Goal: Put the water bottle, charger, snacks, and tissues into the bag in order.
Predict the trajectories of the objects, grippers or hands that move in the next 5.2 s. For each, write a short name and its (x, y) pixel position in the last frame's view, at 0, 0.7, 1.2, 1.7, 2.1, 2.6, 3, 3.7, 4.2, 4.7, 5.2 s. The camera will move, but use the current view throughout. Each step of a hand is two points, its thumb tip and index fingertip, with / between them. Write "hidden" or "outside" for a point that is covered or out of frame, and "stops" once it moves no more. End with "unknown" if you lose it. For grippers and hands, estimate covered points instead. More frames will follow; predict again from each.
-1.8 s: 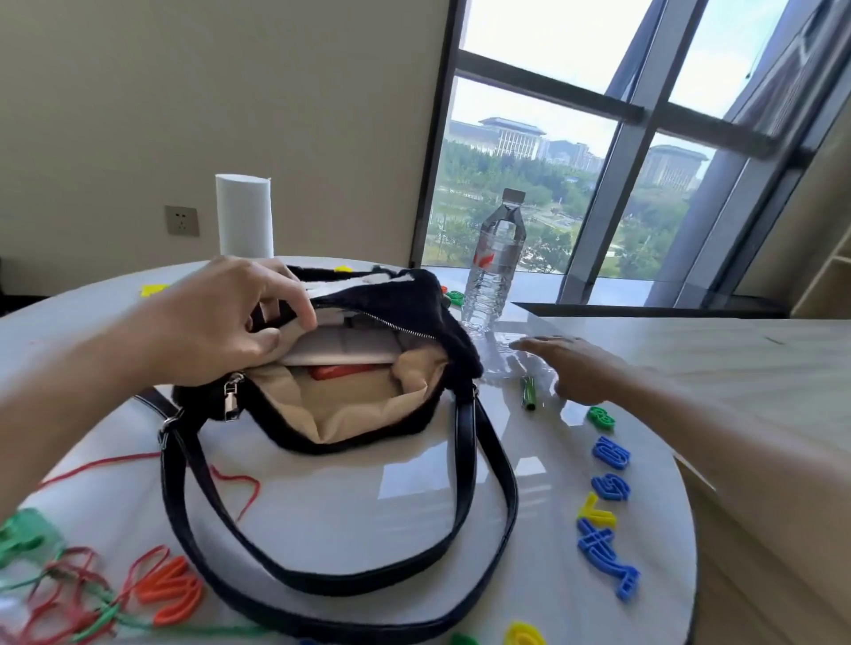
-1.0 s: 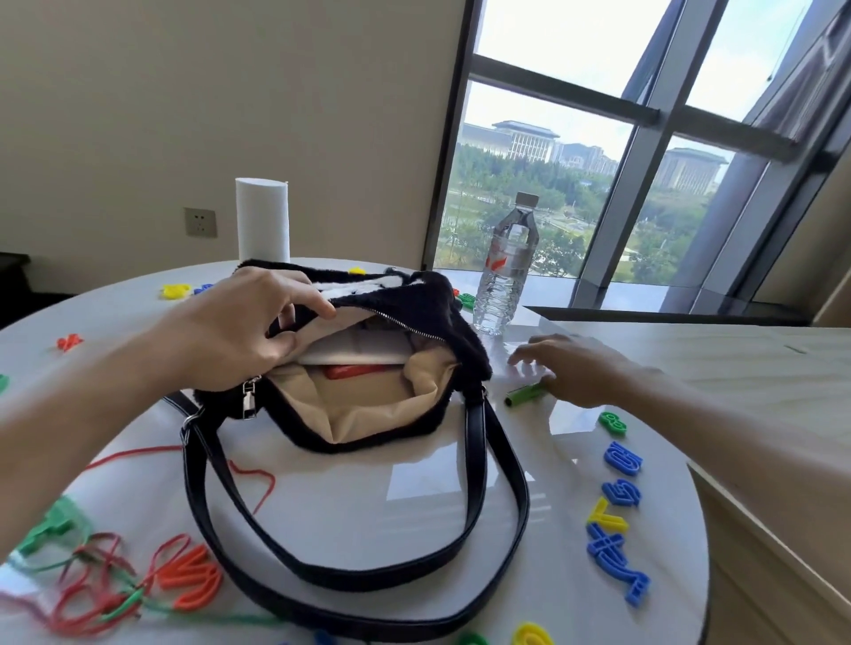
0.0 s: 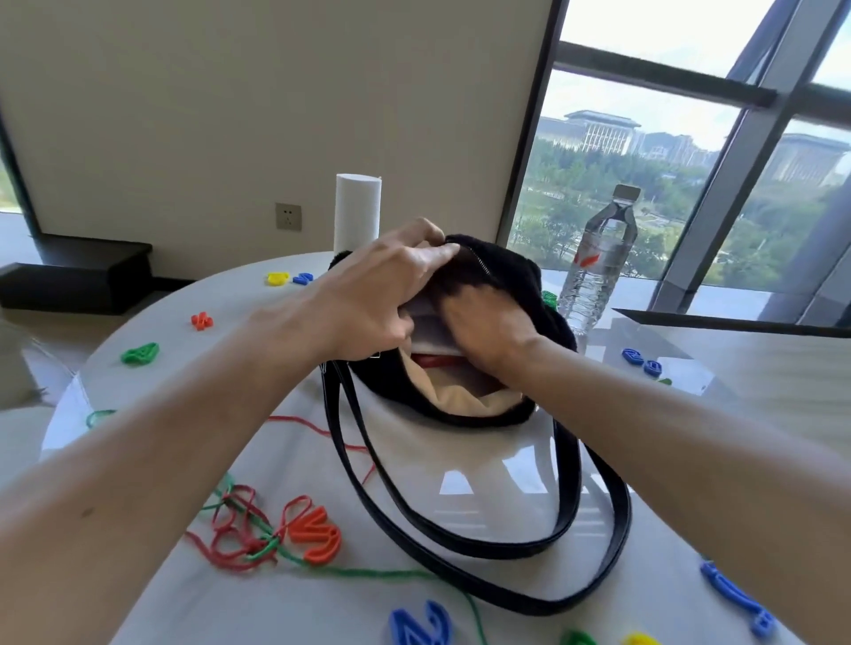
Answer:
black plush bag with white bear: (449, 335) (455, 340) (453, 338) (454, 342) (459, 343) (454, 339) (453, 334) (448, 328) (443, 300) (444, 313) (448, 320)
small green tube: (664, 382) (620, 400) (535, 319) (446, 336) (483, 343) (483, 343) (483, 343) hidden hidden hidden hidden
clear water bottle: (597, 263) (597, 263) (597, 263) (597, 263) (597, 263) (596, 263) (623, 236) (477, 311) hidden hidden hidden
left hand: (395, 310)/(454, 244) (405, 320)/(454, 252) (407, 326)/(452, 249) (406, 330)/(452, 258) (410, 331)/(454, 259) (407, 343)/(459, 267) (404, 332)/(460, 256) (438, 325)/(468, 226) (409, 299)/(472, 212) (404, 313)/(464, 235) (406, 348)/(450, 306)
right hand: (448, 305)/(437, 290) (623, 398)/(593, 385) (542, 310)/(546, 281) (476, 327)/(465, 332) (602, 255)/(623, 235) (578, 262)/(631, 252) (602, 228)/(665, 227) (498, 344)/(497, 265) (442, 282)/(435, 245) (463, 297)/(454, 269) (379, 171)/(400, 127)

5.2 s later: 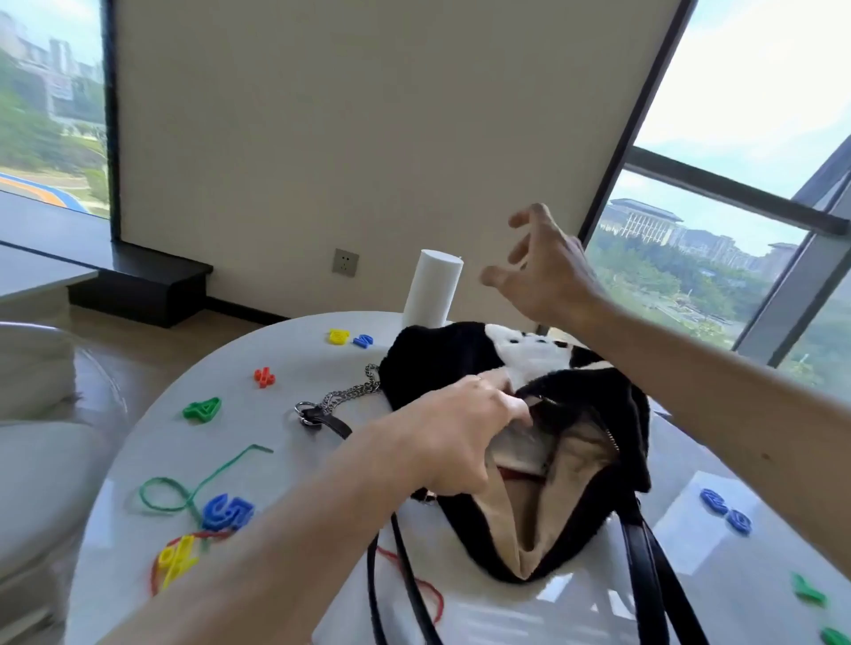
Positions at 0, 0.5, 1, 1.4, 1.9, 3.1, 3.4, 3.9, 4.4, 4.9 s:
black plush bag with white bear: (525, 432) (511, 453) (511, 453) (511, 453) (511, 453) (526, 404) (537, 404) (523, 415) (527, 412) (506, 415)
white tissue roll: (432, 290) (424, 294) (501, 236) (651, 346) (700, 388) (518, 378) hidden hidden hidden hidden
left hand: (482, 461)/(533, 420) (422, 376)/(432, 358) (494, 301)/(471, 228) (704, 368)/(633, 320) (735, 403)/(635, 346) (486, 402)/(513, 318) (534, 461)/(532, 323) (502, 447)/(500, 425) (551, 434)/(545, 429) (711, 421)/(683, 415)
right hand: (479, 266)/(506, 226) (414, 265)/(446, 253) (510, 189)/(550, 181) (797, 302)/(760, 297) (776, 385)/(679, 365) (554, 396)/(542, 351) (501, 378)/(505, 336) (528, 468)/(538, 449) (543, 467)/(547, 482) (682, 462)/(698, 462)

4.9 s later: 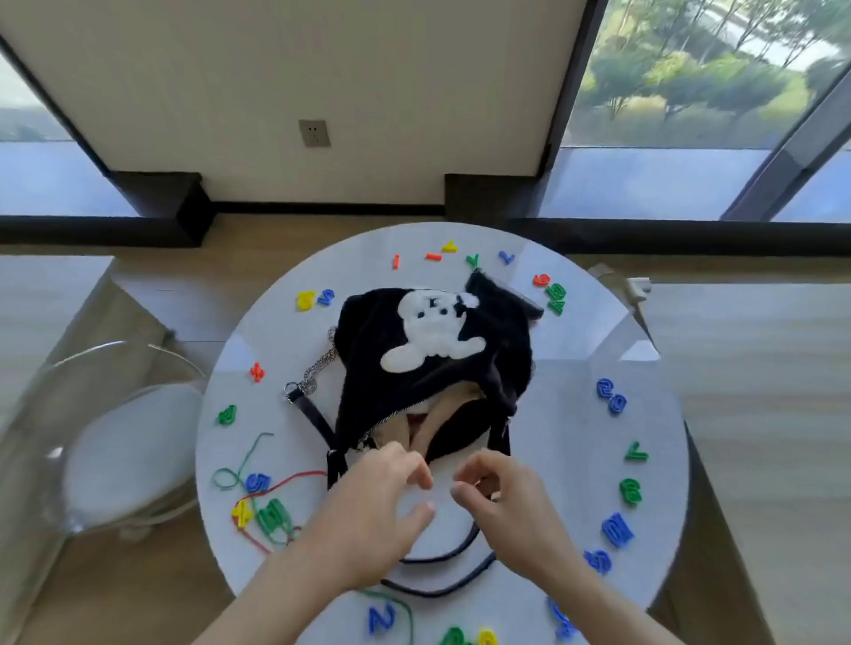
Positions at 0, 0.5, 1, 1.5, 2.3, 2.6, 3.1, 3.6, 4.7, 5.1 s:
black plush bag with white bear: (432, 366) (432, 366) (432, 366) (432, 366) (433, 354) (435, 343) (430, 347) (429, 347) (429, 351) (439, 352)
black electric shaver: (503, 294) (503, 294) (489, 289) (493, 242) (464, 483) (419, 429) (418, 393) (431, 391) (473, 402) (472, 383)
left hand: (439, 498)/(434, 486) (432, 387)/(436, 379) (424, 355)/(431, 352) (437, 328)/(440, 325) (390, 388)/(388, 376) (394, 345)/(406, 336) (378, 369)/(397, 353) (387, 359)/(404, 339) (452, 409)/(460, 378) (433, 403)/(460, 366)
right hand: (455, 486)/(459, 491) (502, 286)/(505, 269) (484, 300)/(498, 279) (483, 265)/(501, 241) (463, 442)/(450, 452) (427, 393)/(412, 400) (447, 388)/(459, 394) (458, 382)/(481, 403) (497, 380)/(502, 383) (531, 356)/(537, 372)

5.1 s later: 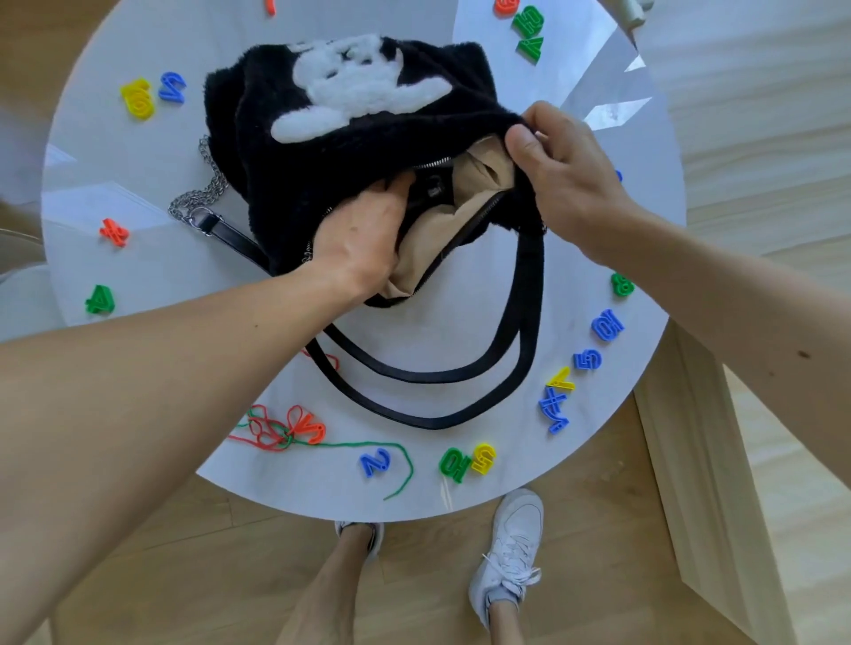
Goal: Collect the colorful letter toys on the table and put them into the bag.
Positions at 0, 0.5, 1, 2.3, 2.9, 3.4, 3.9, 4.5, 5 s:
black plush bag with white bear: (372, 153) (365, 160) (394, 177) stops
black electric shaver: (428, 190) (423, 221) (392, 231) stops
red and green laces with threaded toy numbers: (279, 428) (279, 428) (279, 428) (279, 428) (279, 428) (279, 428) (230, 409) (197, 387) (216, 384)
green toy number 10: (455, 464) (455, 464) (455, 464) (311, 490) hidden hidden hidden hidden hidden
yellow toy number 5: (483, 459) (483, 459) (483, 459) (324, 478) (290, 494) (265, 456) hidden hidden hidden
left hand: (380, 229)/(407, 169) (407, 246)/(407, 195) (404, 367)/(411, 334) (285, 454)/(323, 466) (253, 470)/(279, 487) (235, 438)/(247, 446) (168, 378)/(134, 347) (158, 384)/(123, 339) (192, 390)/(171, 380)
right hand: (513, 131)/(525, 155) (511, 186)/(517, 171) (512, 379)/(528, 350) (338, 467)/(352, 435) (351, 467)/(361, 448) (228, 492)/(235, 454) (260, 427)/(234, 379) (228, 419)/(180, 347) (229, 395)/(195, 360)

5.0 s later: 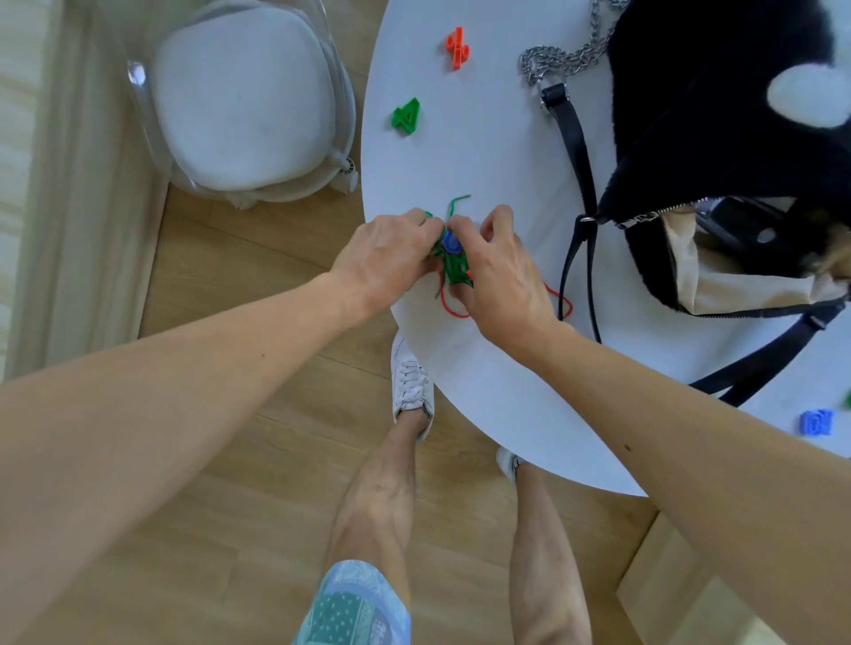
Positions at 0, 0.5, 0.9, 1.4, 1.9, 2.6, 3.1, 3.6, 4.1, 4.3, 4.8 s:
black plush bag with white bear: (734, 153) (734, 153) (734, 153) (734, 153) (734, 153) (747, 118) (753, 108) (754, 107) (741, 141) stops
red and green laces with threaded toy numbers: (452, 259) (456, 264) (474, 247) (527, 269) (644, 328) (793, 215) (776, 182) (806, 190) (741, 219) stops
green toy number 10: hidden hidden hidden hidden hidden hidden hidden (815, 177) (775, 200) stops
yellow toy number 5: hidden hidden hidden hidden hidden hidden hidden (822, 195) (800, 210) stops
left hand: (442, 257)/(426, 236) (423, 256)/(436, 241) (471, 237)/(477, 240) (539, 218)/(623, 250) (742, 262)/(769, 302) outside (849, 159)/outside outside outside (781, 487)/(766, 445) (725, 446)/(749, 430)
right hand: (471, 281)/(460, 231) (493, 270)/(467, 241) (480, 257)/(486, 228) (577, 296)/(540, 252) (722, 379)/(744, 241) outside outside outside outside outside (781, 443)/(799, 415)

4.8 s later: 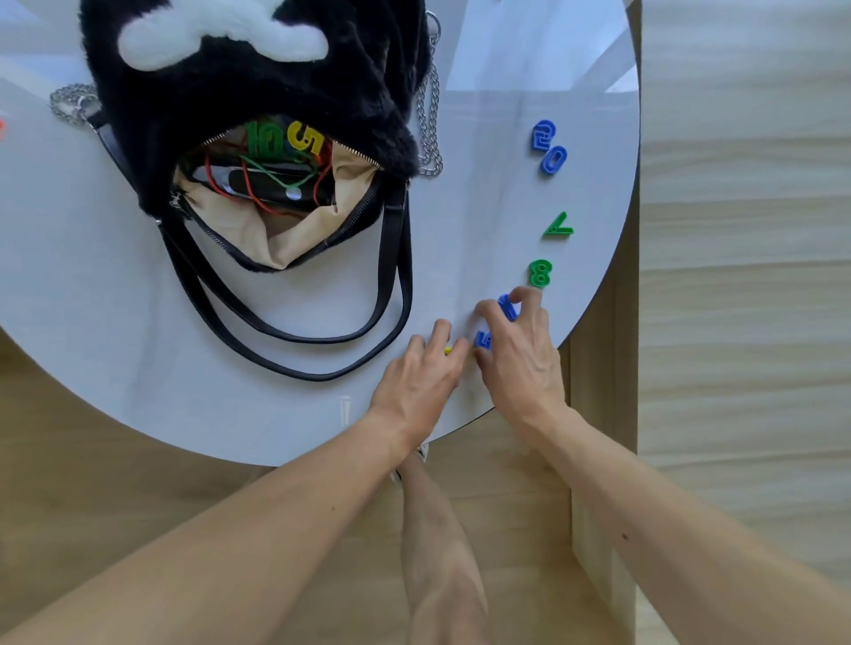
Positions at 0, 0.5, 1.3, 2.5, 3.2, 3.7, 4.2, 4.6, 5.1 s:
yellow toy V: (448, 348) (448, 348) (448, 348) (464, 268) (467, 246) (471, 260) (477, 270) (476, 269) hidden
blue toy number 5: (483, 340) (496, 333) (450, 305) hidden hidden hidden hidden hidden hidden
blue toy number 10: (507, 307) (507, 310) (454, 301) (469, 267) hidden hidden hidden hidden hidden
green toy number 8: (539, 273) (539, 273) (539, 273) (540, 273) (466, 251) (469, 262) (475, 274) (473, 274) (426, 244)
green toy V: (558, 226) (558, 226) (558, 226) (558, 226) (560, 225) (562, 167) (553, 171) (553, 155) (438, 187)
blue toy number 0: (553, 160) (553, 160) (553, 160) (553, 160) (553, 160) (551, 150) (546, 156) (543, 148) (415, 195)
blue toy number 2: (543, 136) (543, 136) (543, 136) (543, 136) (543, 136) (543, 136) (543, 136) (537, 132) (412, 178)
left hand: (440, 372)/(450, 348) (434, 347)/(443, 349) (460, 277)/(472, 291) (480, 221)/(485, 244) (484, 200)/(486, 220) (485, 209)/(488, 233) (490, 216)/(492, 245) (484, 211)/(492, 243) (433, 163)/(468, 147)
right hand: (487, 348)/(487, 316) (495, 332)/(496, 320) (436, 317)/(428, 289) (532, 273)/(552, 253) (552, 228)/(556, 203) (548, 157)/(552, 145) (521, 171)/(557, 103) (532, 153)/(528, 112) (427, 192)/(385, 172)

